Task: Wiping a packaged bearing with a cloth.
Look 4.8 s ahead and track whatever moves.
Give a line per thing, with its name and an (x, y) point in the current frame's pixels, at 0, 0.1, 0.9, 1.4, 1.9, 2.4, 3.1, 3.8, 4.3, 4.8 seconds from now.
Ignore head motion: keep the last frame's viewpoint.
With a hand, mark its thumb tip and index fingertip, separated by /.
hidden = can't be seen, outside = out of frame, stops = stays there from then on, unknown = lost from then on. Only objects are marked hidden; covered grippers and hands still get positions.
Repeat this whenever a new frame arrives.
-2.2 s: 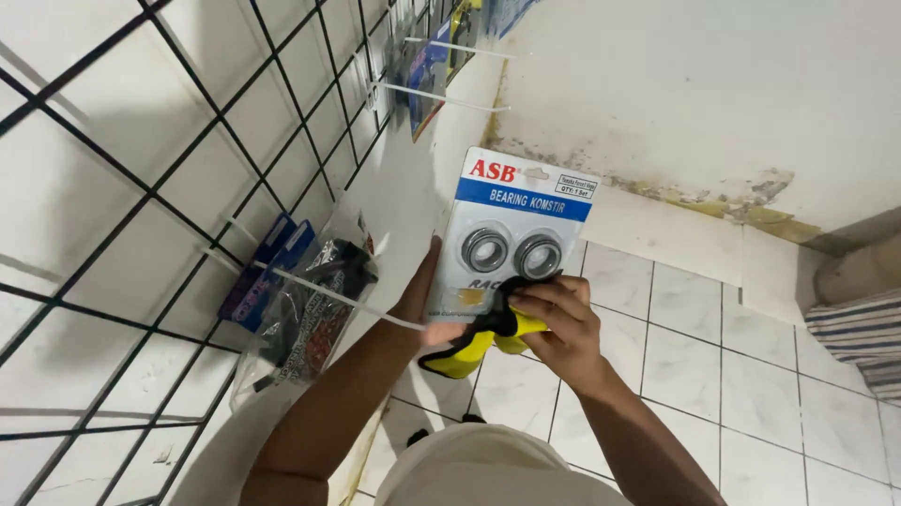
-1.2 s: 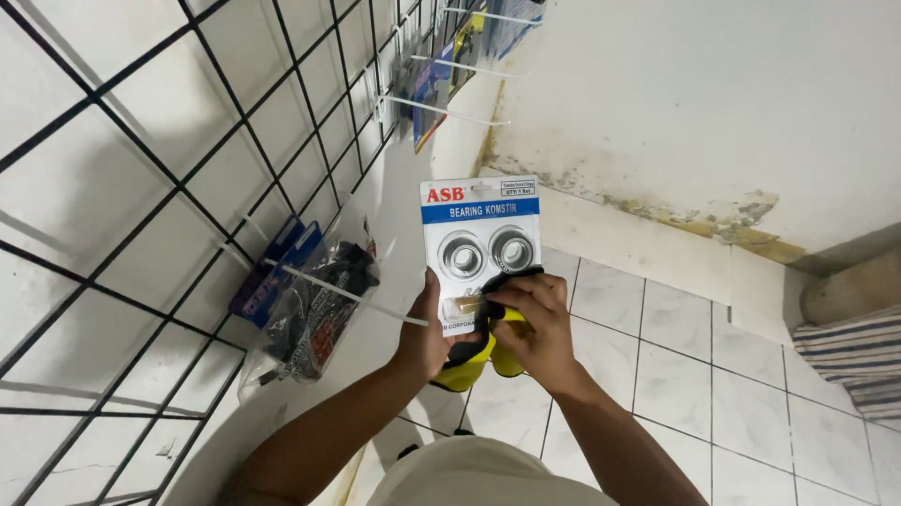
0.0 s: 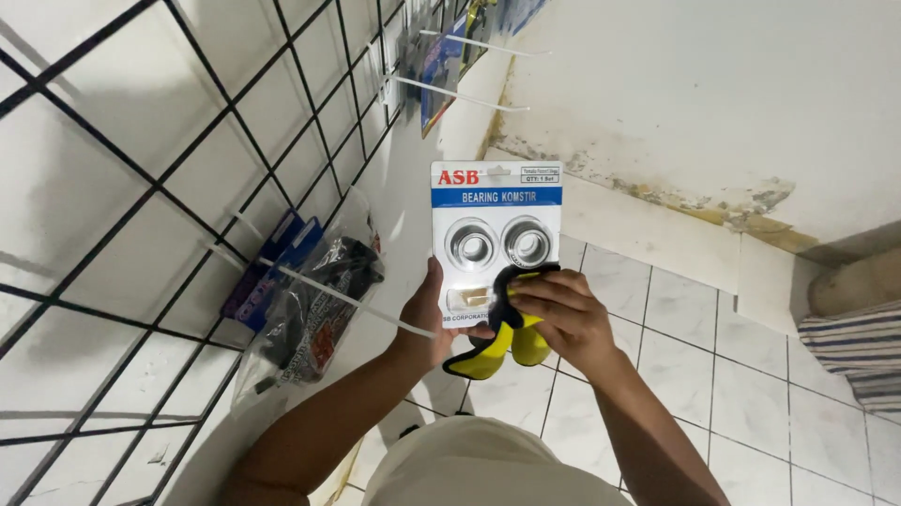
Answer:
yellow and black cloth: (504, 327) (511, 324) (523, 321) (507, 313) (505, 316) (498, 319) (504, 320) (507, 330) (505, 327) (500, 337)
left hand: (425, 256)/(471, 267) (421, 251)/(469, 263) (415, 251)/(474, 263) (424, 259)/(472, 260) (432, 274)/(468, 261) (418, 262)/(467, 262) (426, 262)/(471, 261) (419, 252)/(474, 269) (419, 259)/(471, 265) (418, 262)/(473, 271)
right hand: (522, 314)/(512, 302) (536, 311)/(526, 301) (537, 307)/(534, 297) (505, 302)/(506, 271) (509, 315)/(507, 272) (509, 317)/(503, 285) (524, 319)/(519, 285) (518, 317)/(511, 308) (519, 317)/(509, 298) (506, 326)/(500, 306)

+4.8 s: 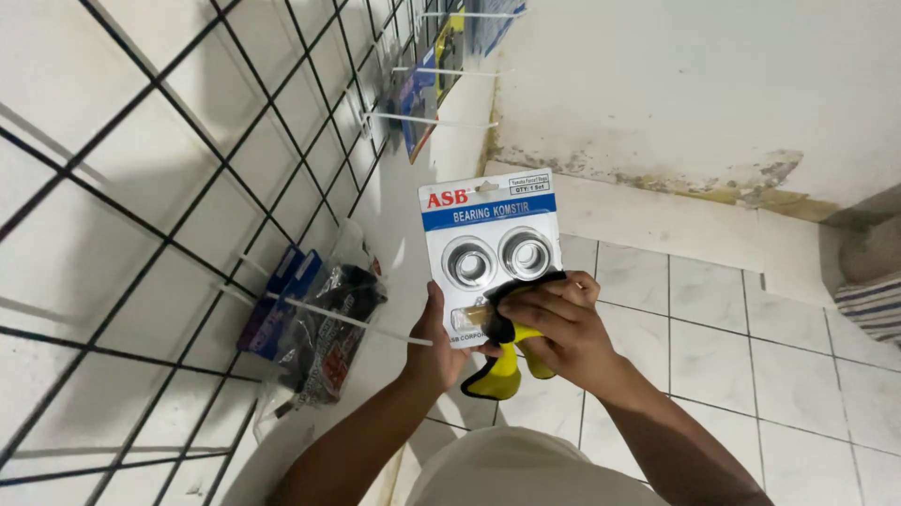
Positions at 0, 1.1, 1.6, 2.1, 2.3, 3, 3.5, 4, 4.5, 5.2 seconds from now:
ASB bearing blister pack: (494, 259) (476, 242) (499, 243) (518, 223) (525, 249) (520, 236) (503, 243) (511, 244) (515, 240) (513, 248)
yellow and black cloth: (507, 340) (534, 324) (529, 327) (513, 318) (502, 322) (526, 325) (512, 348) (522, 334) stops
left hand: (422, 276)/(476, 280) (417, 280)/(459, 262) (435, 262)/(475, 266) (477, 286)/(462, 251) (467, 285)/(458, 275) (462, 286)/(457, 257) (448, 283)/(459, 259) (458, 285)/(478, 254) (467, 286)/(477, 263) (472, 301)/(478, 277)
right hand: (511, 328)/(503, 310) (552, 314)/(543, 281) (557, 273)/(550, 241) (540, 283)/(541, 265) (532, 285)/(536, 276) (560, 271)/(566, 261) (535, 302)/(541, 284) (540, 304)/(539, 284) (525, 299)/(534, 280) (510, 299)/(525, 275)

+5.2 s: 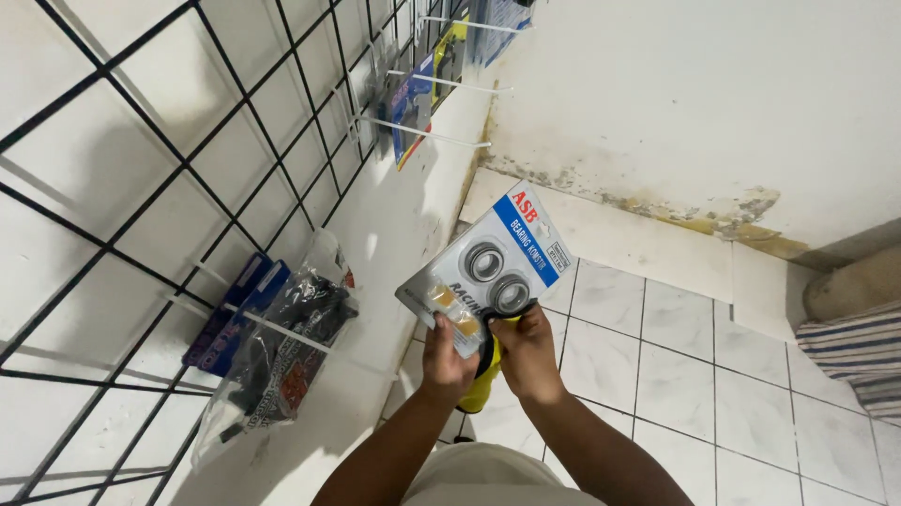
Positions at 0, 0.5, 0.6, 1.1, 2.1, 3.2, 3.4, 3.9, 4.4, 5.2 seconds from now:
ASB bearing blister pack: (490, 273) (484, 270) (483, 270) (483, 273) (487, 276) (497, 292) (499, 291) (509, 297) (503, 295) (482, 281)
yellow and black cloth: (486, 360) (483, 366) (483, 366) (488, 358) (515, 343) (537, 332) (533, 330) (542, 336) (532, 338) (546, 346)
left hand: (444, 325)/(452, 300) (430, 317)/(444, 291) (428, 313)/(442, 290) (450, 329)/(433, 305) (446, 323)/(444, 293) (468, 347)/(445, 322) (443, 327)/(463, 316) (454, 340)/(469, 325) (454, 341)/(469, 334) (418, 301)/(429, 290)
right hand: (483, 326)/(499, 302) (478, 327)/(496, 301) (483, 326)/(497, 305) (495, 332)/(505, 320) (542, 301)/(541, 296) (554, 289)/(563, 264) (540, 296)/(560, 262) (561, 285)/(567, 256) (541, 292)/(566, 238) (549, 301)/(557, 251)

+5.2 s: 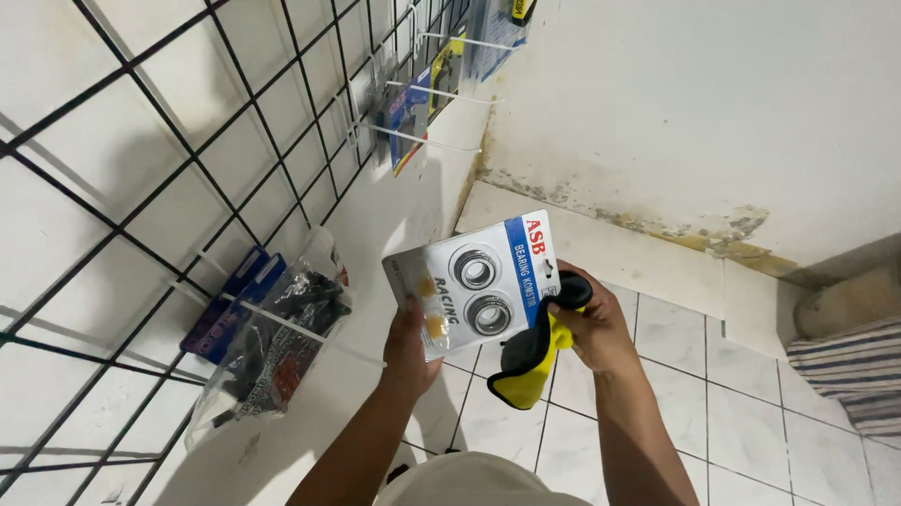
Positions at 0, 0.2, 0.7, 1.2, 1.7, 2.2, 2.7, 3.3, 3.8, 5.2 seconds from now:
ASB bearing blister pack: (476, 287) (473, 280) (486, 277) (488, 269) (484, 265) (488, 265) (492, 259) (493, 258) (498, 256) (500, 256)
yellow and black cloth: (536, 350) (533, 340) (508, 350) (506, 347) (499, 342) (494, 365) (486, 357) (490, 358) (485, 362) (471, 377)
left hand: (413, 305)/(424, 295) (410, 304)/(422, 289) (429, 317)/(440, 289) (430, 307)/(447, 284) (422, 302)/(442, 280) (435, 311)/(448, 284) (436, 310)/(473, 284) (442, 308)/(480, 281) (441, 304)/(468, 281) (450, 311)/(462, 286)
right hand: (541, 306)/(549, 258) (557, 293)/(554, 280) (540, 305)/(540, 294) (521, 314)/(537, 299) (476, 351)/(489, 330) (491, 341)/(504, 321) (478, 366)/(482, 322) (485, 369)/(489, 316) (485, 364)/(493, 319) (482, 362)/(475, 333)

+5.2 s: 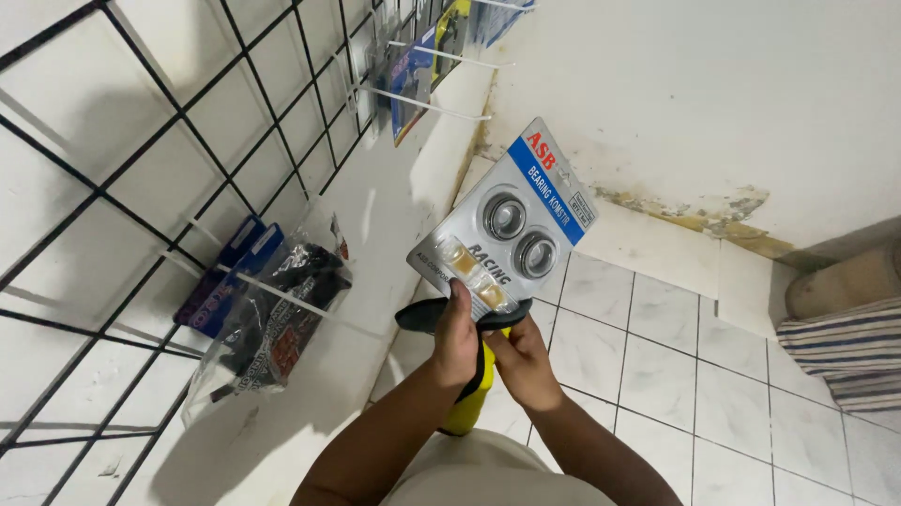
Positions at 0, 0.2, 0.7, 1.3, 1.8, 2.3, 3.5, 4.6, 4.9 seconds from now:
ASB bearing blister pack: (510, 229) (510, 228) (509, 226) (507, 234) (508, 250) (500, 244) (505, 243) (509, 255) (517, 240)
yellow and black cloth: (476, 351) (477, 353) (482, 348) (482, 348) (540, 317) (505, 352) (507, 336) (555, 320) (535, 323)
left hand: (457, 284)/(469, 260) (449, 279)/(470, 252) (454, 271)/(473, 245) (445, 276)/(465, 250) (444, 292)/(471, 269) (436, 295)/(463, 261) (443, 291)/(462, 256) (448, 292)/(467, 261) (454, 275)/(472, 248)
right hand: (487, 336)/(481, 307) (487, 338)/(482, 300) (507, 350)/(498, 327) (508, 333)/(492, 331) (578, 268)/(568, 266) (535, 303)/(539, 295) (525, 308)/(525, 301) (612, 264)/(608, 268) (567, 272)/(564, 269)

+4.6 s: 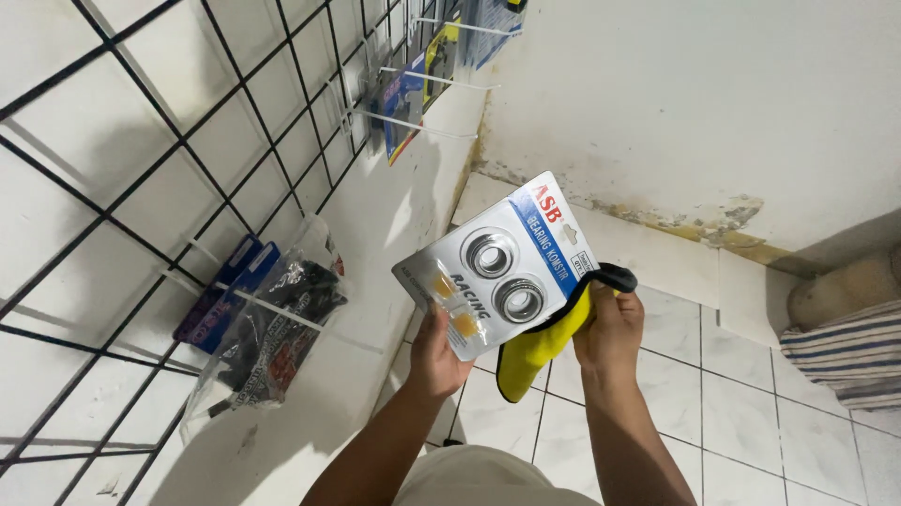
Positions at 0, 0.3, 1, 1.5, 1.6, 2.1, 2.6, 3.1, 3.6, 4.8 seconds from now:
ASB bearing blister pack: (498, 273) (505, 258) (510, 253) (509, 258) (523, 270) (504, 262) (493, 250) (495, 245) (499, 262) (502, 261)
yellow and black cloth: (545, 336) (526, 339) (532, 304) (526, 330) (518, 320) (507, 314) (506, 311) (493, 303) (491, 314) (501, 307)
left hand: (439, 311)/(457, 280) (445, 295)/(462, 267) (478, 316)/(477, 289) (474, 362)/(459, 286) (484, 361)/(463, 282) (448, 274)/(480, 276) (429, 250)/(453, 253) (431, 249)/(462, 240) (441, 271)/(470, 266) (450, 280)/(469, 286)
right hand: (598, 279)/(594, 283) (555, 289)/(552, 286) (484, 350)/(502, 295) (452, 368)/(478, 295) (452, 363)/(483, 287) (456, 353)/(483, 278) (485, 324)/(470, 294) (486, 302)/(474, 267) (490, 308)/(487, 279) (493, 300)/(491, 278)

